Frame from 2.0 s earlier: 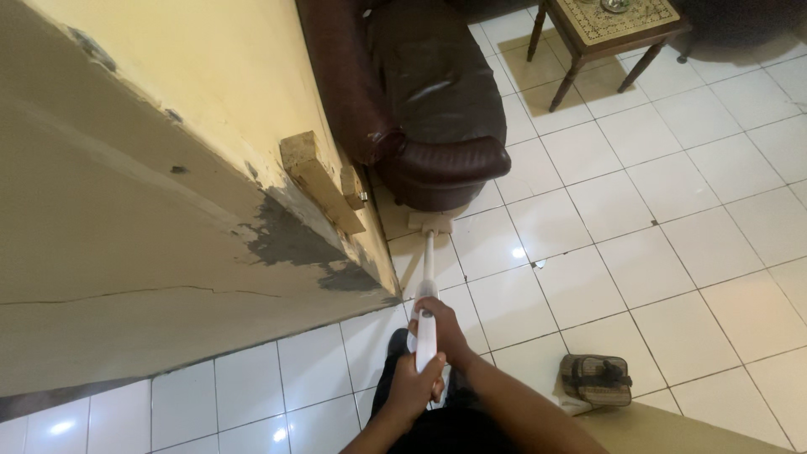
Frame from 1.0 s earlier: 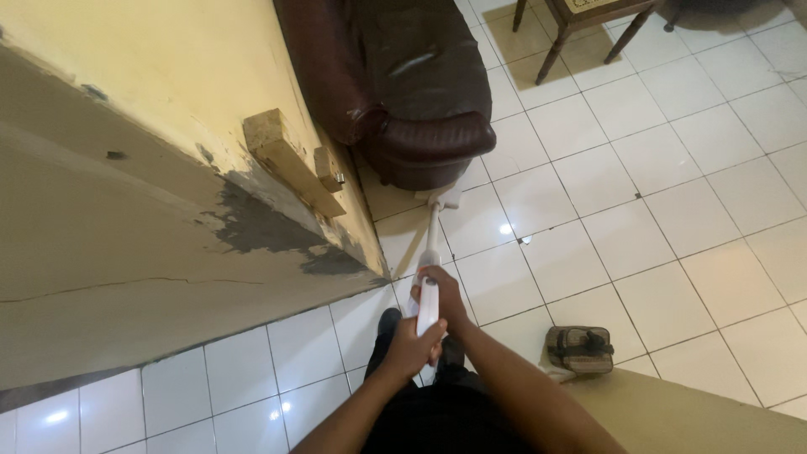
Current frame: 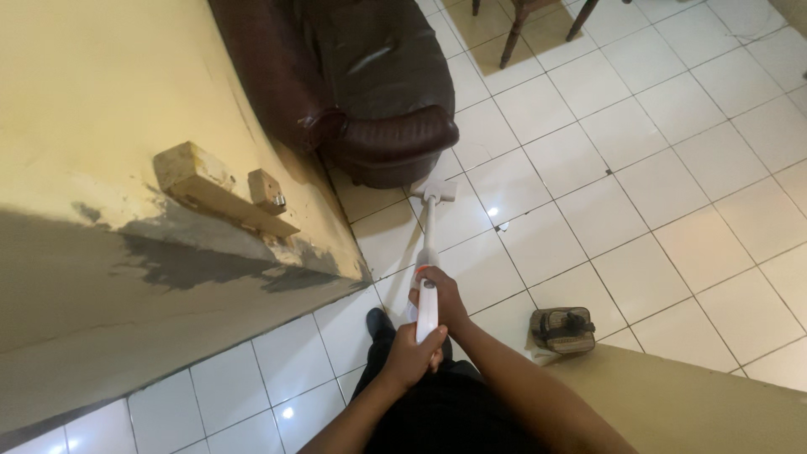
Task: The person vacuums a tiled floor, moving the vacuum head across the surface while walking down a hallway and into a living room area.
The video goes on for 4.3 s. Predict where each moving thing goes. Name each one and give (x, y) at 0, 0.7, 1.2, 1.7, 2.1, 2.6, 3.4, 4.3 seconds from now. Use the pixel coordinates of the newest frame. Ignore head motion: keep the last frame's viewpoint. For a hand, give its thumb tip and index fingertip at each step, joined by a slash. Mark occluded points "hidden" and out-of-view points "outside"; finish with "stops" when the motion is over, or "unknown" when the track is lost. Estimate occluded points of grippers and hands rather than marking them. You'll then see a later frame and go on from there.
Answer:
white stick vacuum cleaner: (427, 257) (447, 209) (463, 171) (468, 150) (475, 153) (491, 143) (508, 144) (514, 125)
left hand: (444, 328)/(437, 350) (461, 273)/(452, 293) (474, 229)/(464, 247) (479, 207)/(470, 223) (486, 208)/(474, 225) (505, 193)/(493, 212) (520, 196)/(508, 215) (522, 173)/(510, 194)
right hand: (415, 289)/(419, 279) (432, 240)/(438, 232) (448, 199)/(454, 194) (454, 177)/(460, 171) (459, 183)/(466, 178) (474, 172)/(480, 164) (486, 174)/(492, 166) (491, 155)/(497, 150)

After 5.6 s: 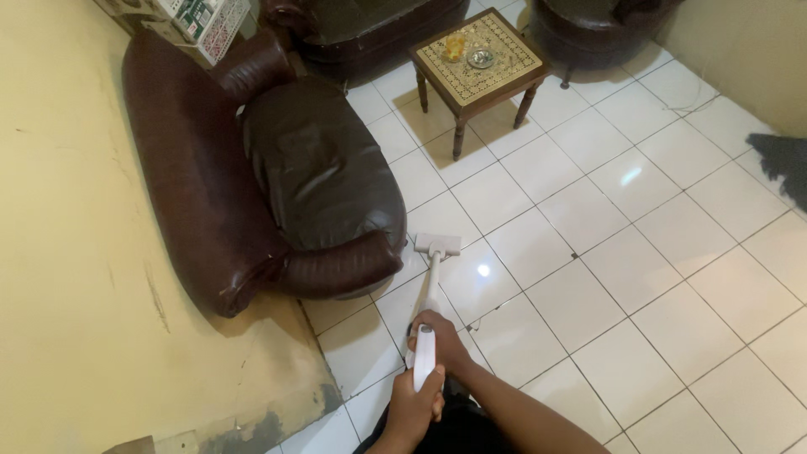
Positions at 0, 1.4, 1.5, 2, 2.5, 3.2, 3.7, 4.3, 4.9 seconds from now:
white stick vacuum cleaner: (429, 305) (437, 199) (435, 196) (445, 178) (461, 171) (466, 171) (466, 173) (446, 154) (433, 136)
left hand: (441, 368)/(437, 394) (468, 236)/(470, 250) (467, 231)/(469, 248) (476, 205)/(480, 220) (506, 188)/(513, 205) (509, 187)/(519, 203) (513, 190)/(522, 208) (489, 167)/(496, 182) (475, 144)/(481, 158)
right hand: (412, 339)/(416, 328) (434, 234)/(436, 225) (433, 229)/(434, 219) (442, 214)/(442, 205) (466, 207)/(464, 198) (469, 206)/(468, 198) (472, 210)/(469, 200) (451, 189)/(449, 178) (441, 172)/(438, 163)

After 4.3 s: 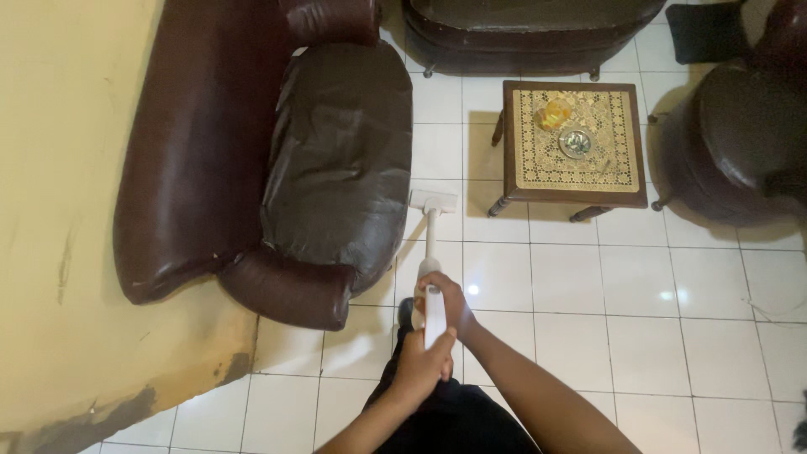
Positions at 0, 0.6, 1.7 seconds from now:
white stick vacuum cleaner: (430, 266) (431, 235) (427, 204)
left hand: (453, 330)/(449, 353) (456, 292)/(453, 314) (450, 255)/(447, 273)
right hand: (419, 298)/(423, 287) (423, 271)/(424, 261) (420, 238)/(420, 230)

